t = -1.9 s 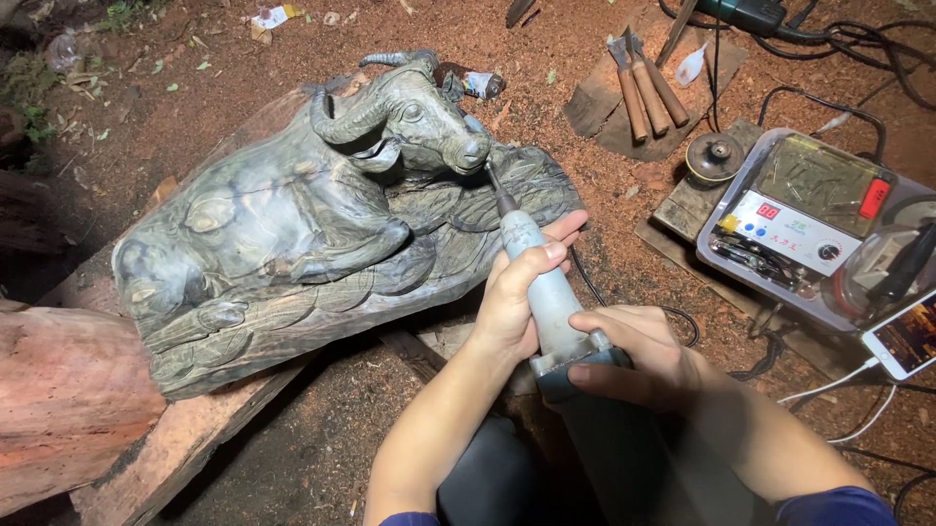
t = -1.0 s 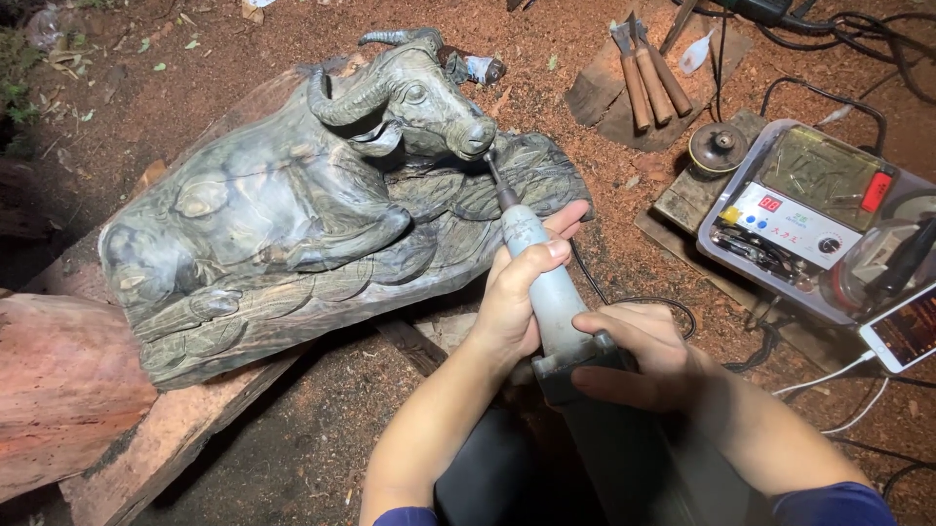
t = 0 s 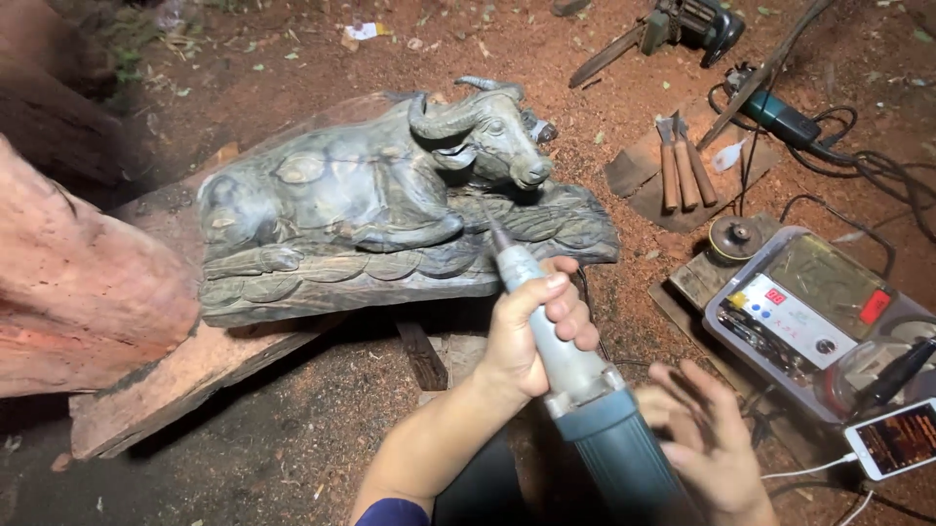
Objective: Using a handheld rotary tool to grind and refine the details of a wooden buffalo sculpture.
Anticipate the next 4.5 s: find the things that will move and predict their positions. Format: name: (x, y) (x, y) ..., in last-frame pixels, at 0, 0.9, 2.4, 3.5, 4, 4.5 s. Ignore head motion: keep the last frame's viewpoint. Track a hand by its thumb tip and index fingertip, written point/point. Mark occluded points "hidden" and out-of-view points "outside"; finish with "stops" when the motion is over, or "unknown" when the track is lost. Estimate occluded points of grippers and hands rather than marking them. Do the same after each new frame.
teal and silver rotary grinder: (588, 397) (726, 353) (664, 324) (669, 321) (672, 325) (673, 329)
left hand: (564, 281)/(568, 266) (714, 282)/(703, 288) (637, 258)/(648, 268) (636, 258)/(650, 268) (644, 260)/(656, 271) (644, 262)/(657, 273)
right hand: (665, 447)/(671, 367) (808, 486)/(777, 366) (763, 426)/(734, 362) (759, 443)/(729, 354) (762, 447)/(731, 363) (760, 448)/(737, 362)

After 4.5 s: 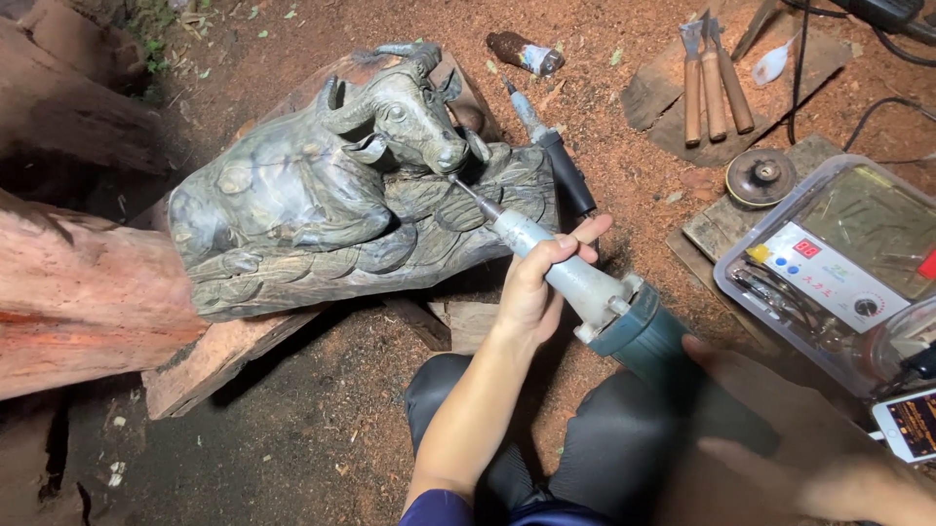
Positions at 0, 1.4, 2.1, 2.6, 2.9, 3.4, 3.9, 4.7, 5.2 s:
teal and silver rotary grinder: (616, 313) (618, 381) (619, 295) (619, 292) (621, 291) (627, 293) (630, 295) (630, 298) (617, 357)
left hand: (574, 244)/(590, 255) (585, 330)/(597, 323) (573, 241)/(584, 248) (568, 230)/(589, 243) (571, 230)/(591, 242) (581, 230)/(597, 228) (583, 230)/(595, 235) (589, 232)/(596, 233) (618, 279)/(627, 261)
right hand: (710, 439)/(701, 344) (688, 512)/(678, 423) (712, 410)/(703, 313) (718, 412)/(707, 314) (717, 418)/(714, 319) (725, 419)/(730, 330) (726, 422)/(729, 328) (723, 431)/(733, 338) (675, 423)/(666, 432)

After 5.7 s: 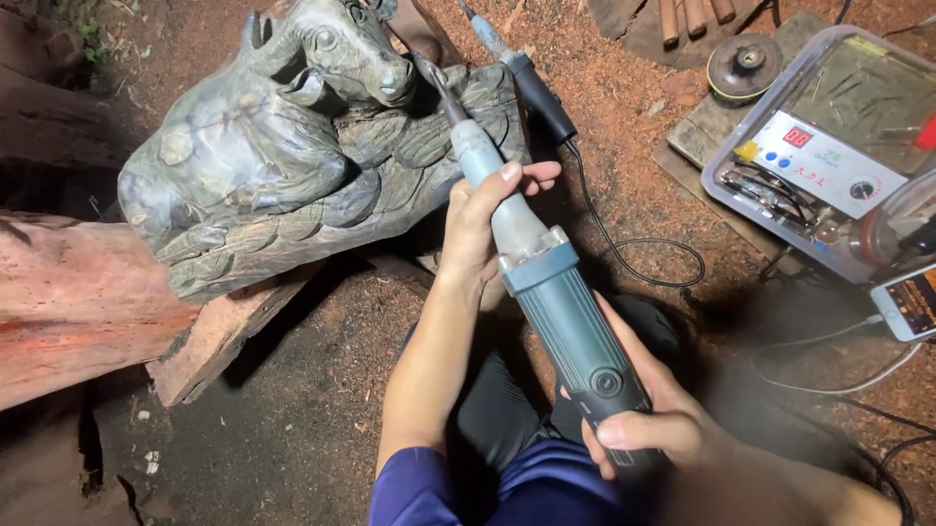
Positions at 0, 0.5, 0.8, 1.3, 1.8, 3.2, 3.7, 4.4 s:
teal and silver rotary grinder: (535, 256) (532, 250) (534, 255) (533, 267) (531, 275) (529, 310) (472, 306) (435, 304)
left hand: (520, 167)/(539, 174) (513, 160)/(519, 171) (517, 170)/(531, 180) (514, 188)/(539, 162) (512, 199)/(536, 162) (493, 240)/(510, 238) (445, 232)/(463, 233) (426, 219)/(445, 230)
right hand: (604, 429)/(587, 287) (603, 420)/(588, 279) (605, 426)/(588, 285) (601, 441)/(583, 298) (595, 452)/(589, 309) (596, 453)/(602, 324) (509, 442)/(535, 322) (433, 448)/(480, 319)

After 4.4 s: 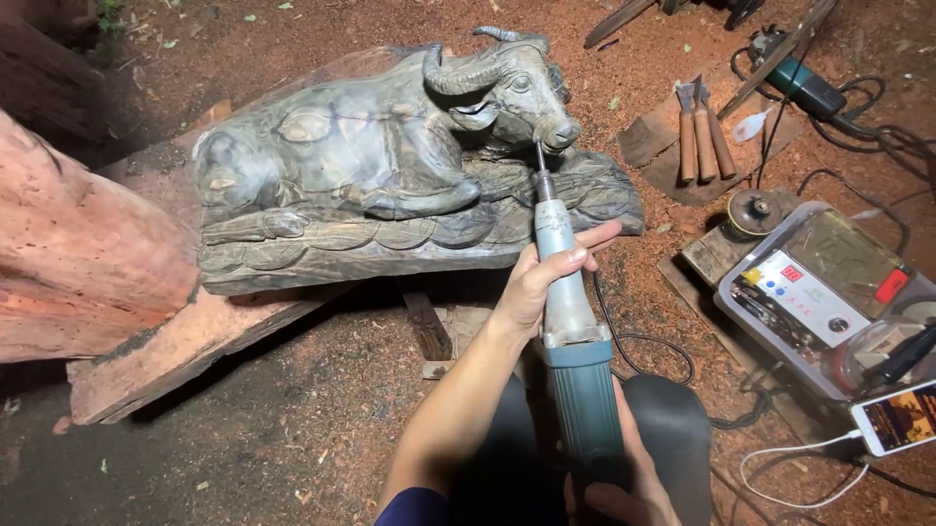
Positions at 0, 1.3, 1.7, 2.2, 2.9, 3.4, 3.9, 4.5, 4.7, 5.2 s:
teal and silver rotary grinder: (576, 339) (576, 333) (578, 327) (579, 321) (578, 323) (579, 325) (577, 328) (579, 325) (582, 329) (601, 358)
left hand: (584, 256)/(591, 271) (577, 249)/(582, 275) (572, 242)/(579, 270) (572, 237)/(581, 264) (573, 240)/(580, 265) (573, 239)/(580, 265) (574, 246)/(582, 269) (575, 240)/(583, 264) (578, 242)/(589, 266) (593, 270)/(623, 254)
right hand: (589, 488)/(605, 364) (599, 482)/(613, 367) (608, 479)/(618, 364) (615, 472)/(618, 363) (612, 474)/(617, 365) (611, 476)/(619, 368) (604, 475)/(614, 370) (606, 474)/(620, 368) (606, 474)/(618, 370) (631, 506)/(634, 390)

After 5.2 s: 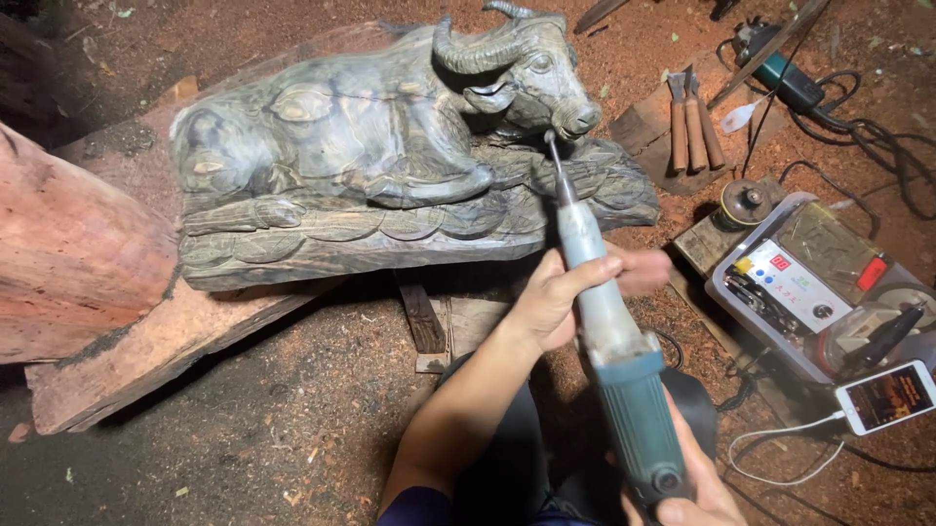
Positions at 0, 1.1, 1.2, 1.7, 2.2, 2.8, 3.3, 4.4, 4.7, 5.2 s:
teal and silver rotary grinder: (623, 354) (614, 383) (611, 375) (600, 333) (591, 314) (601, 316) (601, 321) (608, 328) (608, 327) (613, 333)
left hand: (618, 264)/(644, 247) (611, 274)/(649, 296) (606, 267)/(616, 294) (596, 227)/(603, 250) (591, 216)/(599, 227) (600, 217)/(642, 192) (601, 223)/(601, 236) (612, 231)/(614, 243) (613, 230)/(614, 243) (619, 235)/(626, 236)
right hand: (663, 505)/(651, 384) (623, 391)/(625, 360) (603, 381)/(619, 375) (580, 366)/(607, 337) (592, 323)/(593, 318) (603, 322)/(608, 320) (602, 325)/(607, 325) (606, 337)/(616, 329) (606, 337)/(616, 328) (610, 344)/(621, 333)

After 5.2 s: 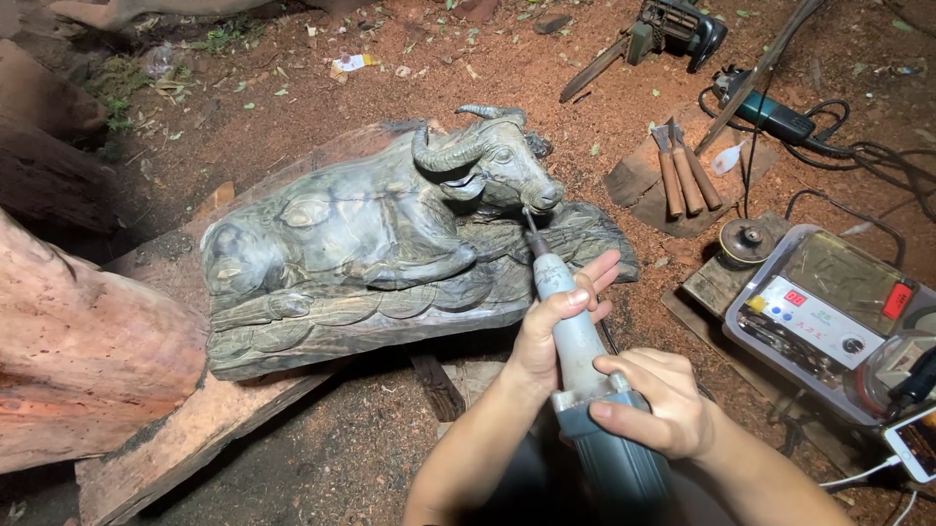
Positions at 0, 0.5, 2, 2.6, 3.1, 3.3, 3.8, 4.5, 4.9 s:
right hand: (596, 404)/(601, 394) (584, 390)/(587, 387) (598, 424)/(606, 379) (591, 403)/(603, 378) (592, 406)/(605, 364) (596, 408)/(609, 369) (592, 403)/(605, 373) (593, 406)/(605, 374) (599, 406)/(609, 395)

